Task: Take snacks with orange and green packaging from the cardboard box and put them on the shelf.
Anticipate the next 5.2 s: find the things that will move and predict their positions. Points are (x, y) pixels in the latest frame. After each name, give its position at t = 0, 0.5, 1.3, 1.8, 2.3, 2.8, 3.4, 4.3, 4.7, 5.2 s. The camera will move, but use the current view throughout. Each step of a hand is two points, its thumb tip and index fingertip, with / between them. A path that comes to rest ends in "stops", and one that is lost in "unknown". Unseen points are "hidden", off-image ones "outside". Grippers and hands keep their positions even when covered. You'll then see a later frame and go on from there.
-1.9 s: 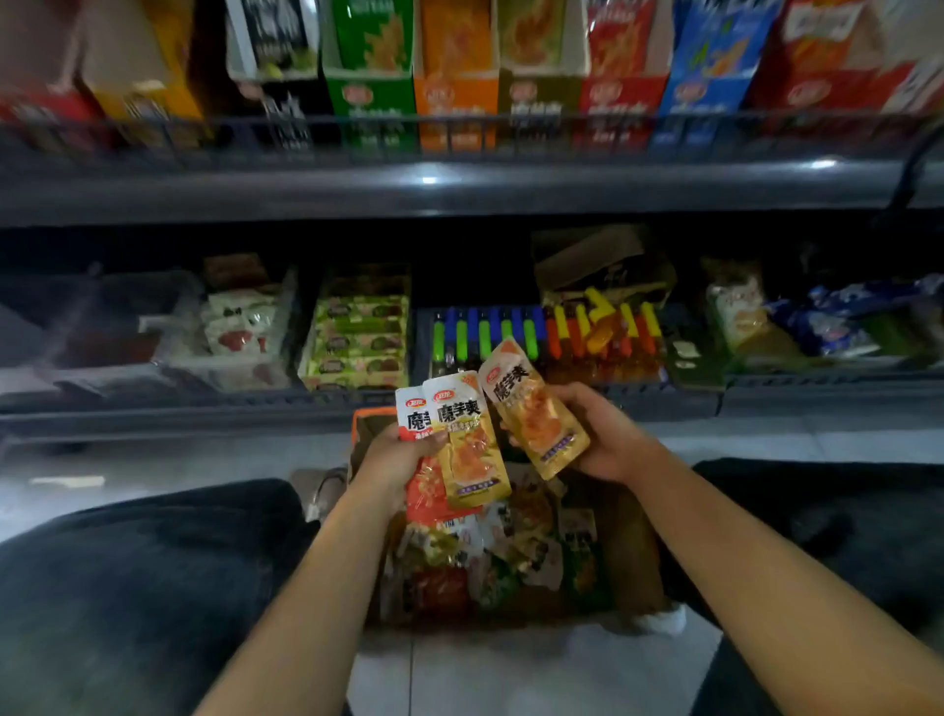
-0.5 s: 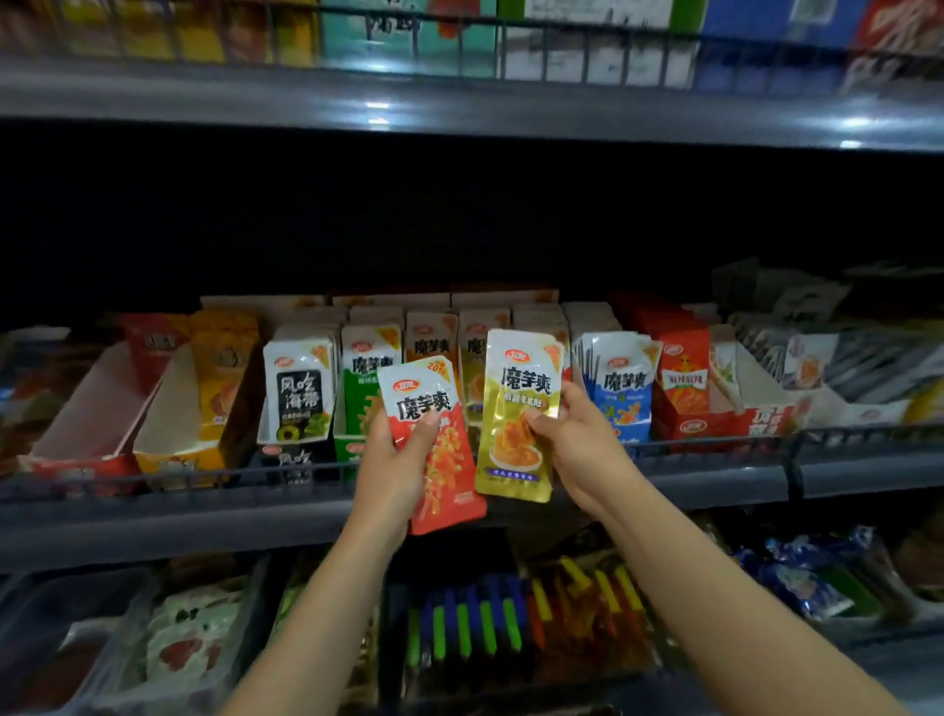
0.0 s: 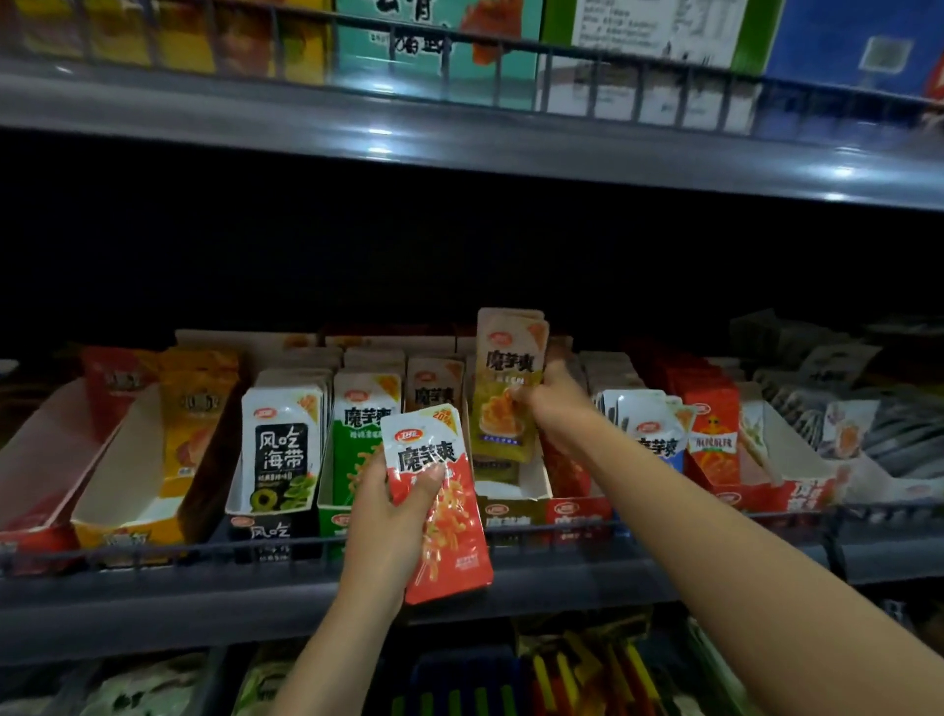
yellow snack packets: (509, 385) (499, 426) stops
red snack packets: (438, 503) (438, 503) (446, 507) (554, 457) (584, 372) (569, 409) (569, 439) stops
left hand: (437, 462)/(426, 453) (438, 458)/(424, 446) (452, 462)/(440, 450) (534, 479)/(514, 449) (534, 487)/(524, 446) (529, 485)/(525, 462) (526, 495)/(527, 478) outside outside outside
right hand: (512, 384)/(522, 362) (495, 386)/(501, 361) (467, 380)/(469, 382) (555, 408)/(565, 395) (596, 330)/(605, 299) (571, 360)/(573, 335) (566, 393)/(571, 370) outside outside outside

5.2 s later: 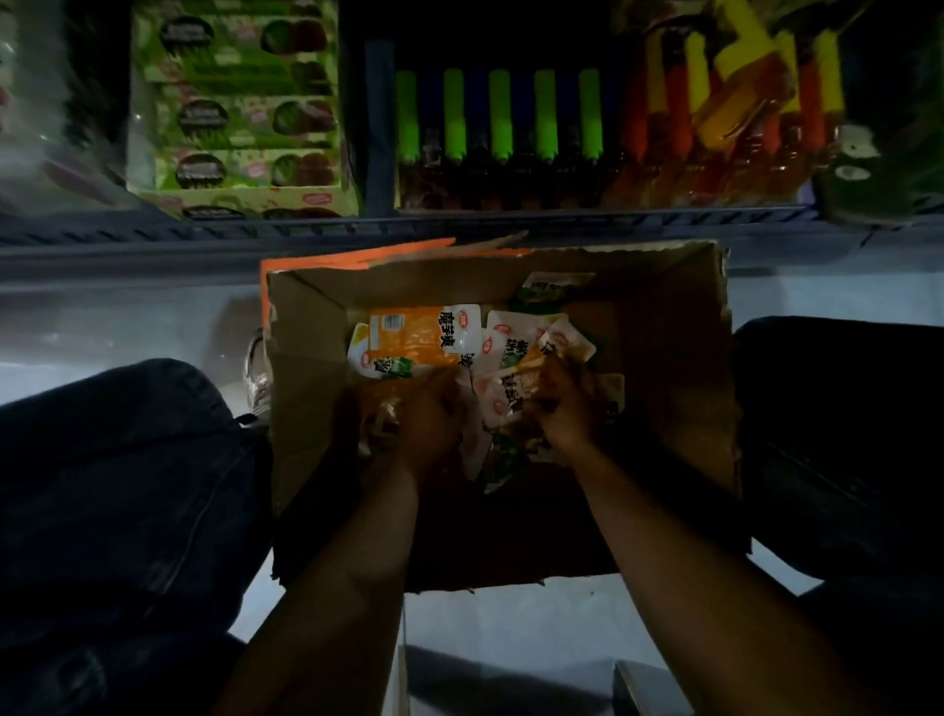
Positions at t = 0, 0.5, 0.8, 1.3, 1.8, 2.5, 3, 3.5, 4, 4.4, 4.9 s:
yellow snack packets: (528, 376) (524, 389) (523, 392) (526, 373) (529, 355) (554, 312) (764, 56) (772, 12) (864, 18) hidden hidden
orange snack packet: hidden (520, 350) (519, 363) (522, 351) (529, 317) (550, 220) outside outside outside outside outside
left hand: (459, 394)/(467, 378) (502, 401)/(505, 391) (500, 389)/(503, 397) (514, 367)/(504, 360) (521, 350)/(488, 345) (557, 292)/(472, 247) unknown
right hand: (525, 402)/(544, 359) (536, 374)/(568, 348) (535, 371)/(545, 367) (550, 352)/(555, 352) (571, 306)/(577, 311) (691, 240)/(655, 207) unknown

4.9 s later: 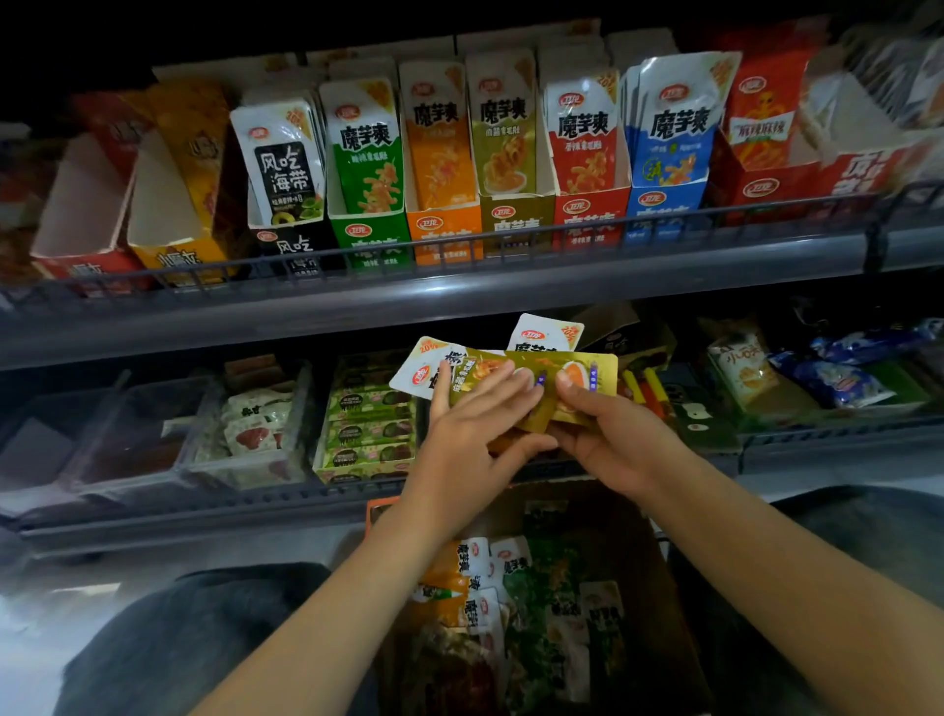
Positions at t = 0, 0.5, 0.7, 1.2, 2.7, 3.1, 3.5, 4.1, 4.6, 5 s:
yellow snack packets: (509, 384) (501, 372) (497, 385) (541, 395) (552, 109) (512, 64) (507, 152) stops
orange snack packet: (529, 379) (511, 386) (497, 401) (470, 391) (437, 147) (432, 88) (440, 133) (445, 154) stops
left hand: (549, 436)/(542, 383) (472, 374)/(458, 370) (474, 394)/(475, 385) (483, 407)/(464, 371) (432, 112)/(425, 114) (430, 45)/(413, 52) (445, 91)/(422, 62) (428, 79)/(431, 71) (430, 81)/(424, 50) (461, 202)/(473, 192)
right hand: (551, 378)/(539, 368) (551, 390)/(541, 376) (542, 392)/(538, 380) (531, 409)/(531, 405) (546, 87)/(557, 82) (512, 34)/(522, 37) (502, 85)/(514, 67) (520, 74)/(499, 59) (521, 75)/(512, 37) (515, 212)/(516, 193)

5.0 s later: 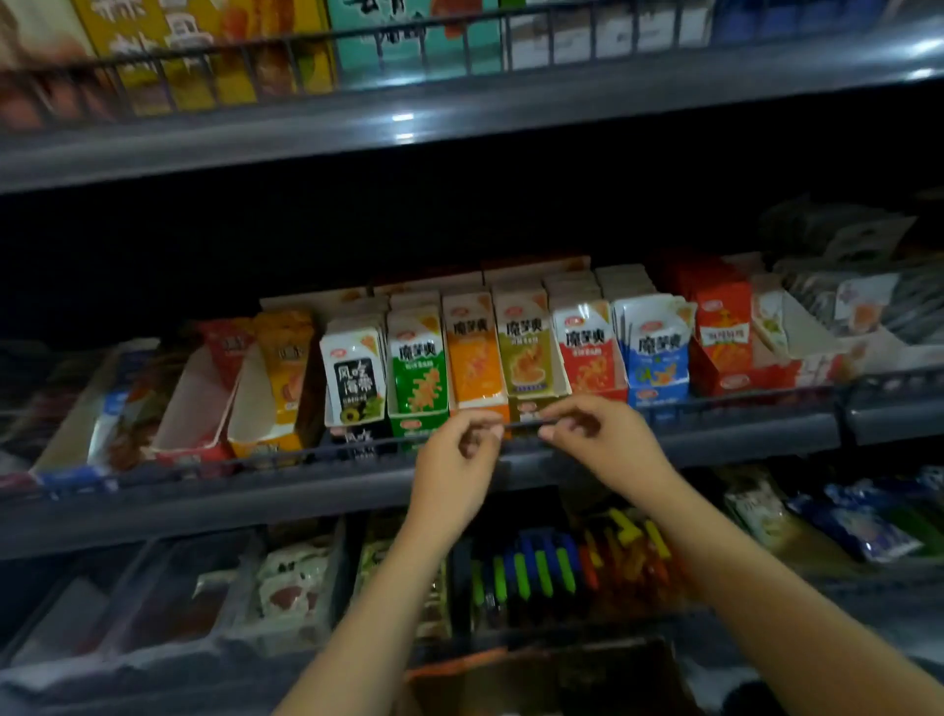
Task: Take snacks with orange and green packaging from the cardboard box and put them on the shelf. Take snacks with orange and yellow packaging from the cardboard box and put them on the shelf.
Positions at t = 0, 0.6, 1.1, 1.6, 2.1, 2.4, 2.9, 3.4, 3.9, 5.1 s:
green snack packets: outside outside outside outside outside outside outside outside (570, 695) (580, 576)
left hand: (497, 419)/(506, 412) outside outside outside outside outside outside outside (555, 689)/(533, 683) (484, 562)/(490, 567)
right hand: (539, 425)/(539, 409) outside outside outside outside outside outside outside (571, 704)/(575, 684) (612, 537)/(612, 527)

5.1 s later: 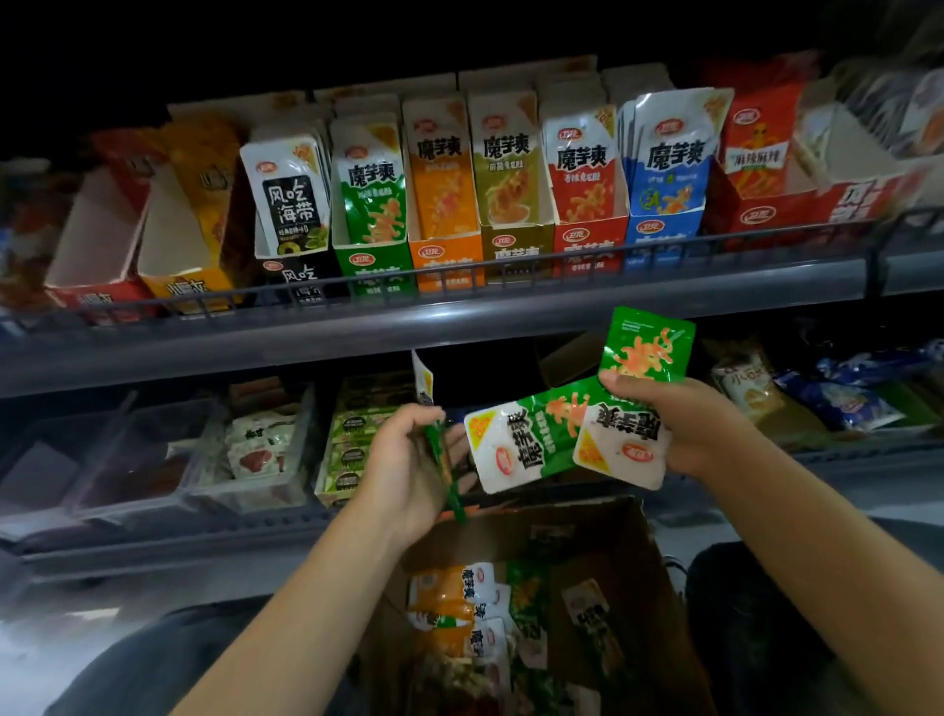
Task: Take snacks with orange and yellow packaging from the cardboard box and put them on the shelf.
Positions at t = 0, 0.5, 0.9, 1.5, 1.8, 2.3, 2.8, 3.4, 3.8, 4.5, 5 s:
green snack packets: (553, 424) (501, 434) (499, 446) (509, 474) (482, 440) (502, 451) (507, 447) (495, 384) (470, 323) (344, 106) (364, 159)
left hand: (446, 409)/(453, 414) (482, 416)/(483, 411) (475, 416)/(461, 412) (503, 457)/(502, 439) (480, 433)/(469, 420) (484, 427)/(483, 429) (503, 441)/(495, 418) (474, 355)/(470, 347) (449, 304)/(434, 273) (328, 91)/(306, 69) (350, 148)/(340, 141)
right hand: (593, 383)/(594, 377) (554, 416)/(560, 414) (538, 424)/(540, 418) (550, 464)/(547, 428) (563, 404)/(588, 354) (568, 415)/(566, 378) (528, 407)/(540, 375) (517, 373)/(502, 331) (493, 325)/(486, 267) (366, 122)/(379, 99) (388, 160)/(395, 141)

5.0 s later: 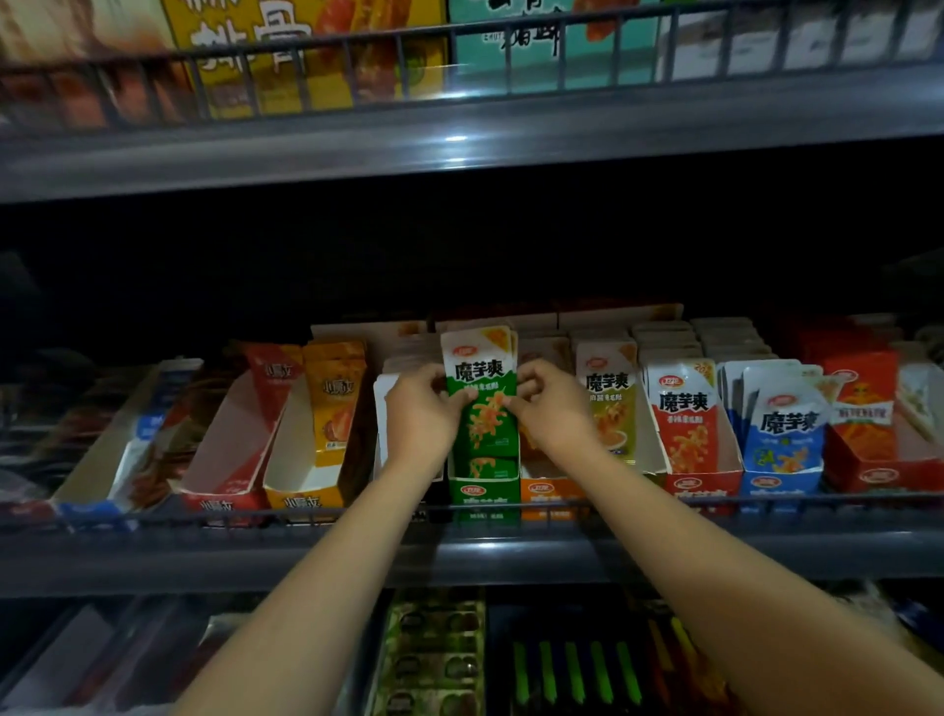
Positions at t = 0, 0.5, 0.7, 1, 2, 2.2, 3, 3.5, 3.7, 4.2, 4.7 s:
green snack packets: (482, 396) (485, 421) stops
left hand: (470, 386)/(461, 378) (477, 410)/(452, 382) (475, 407)/(451, 381) (491, 432)/(476, 406) outside outside outside outside outside outside outside/(640, 713)
right hand: (502, 395)/(509, 379) (499, 408)/(509, 371) (501, 414)/(515, 373) (519, 450)/(531, 417) outside outside outside outside outside outside (671, 708)/(668, 670)

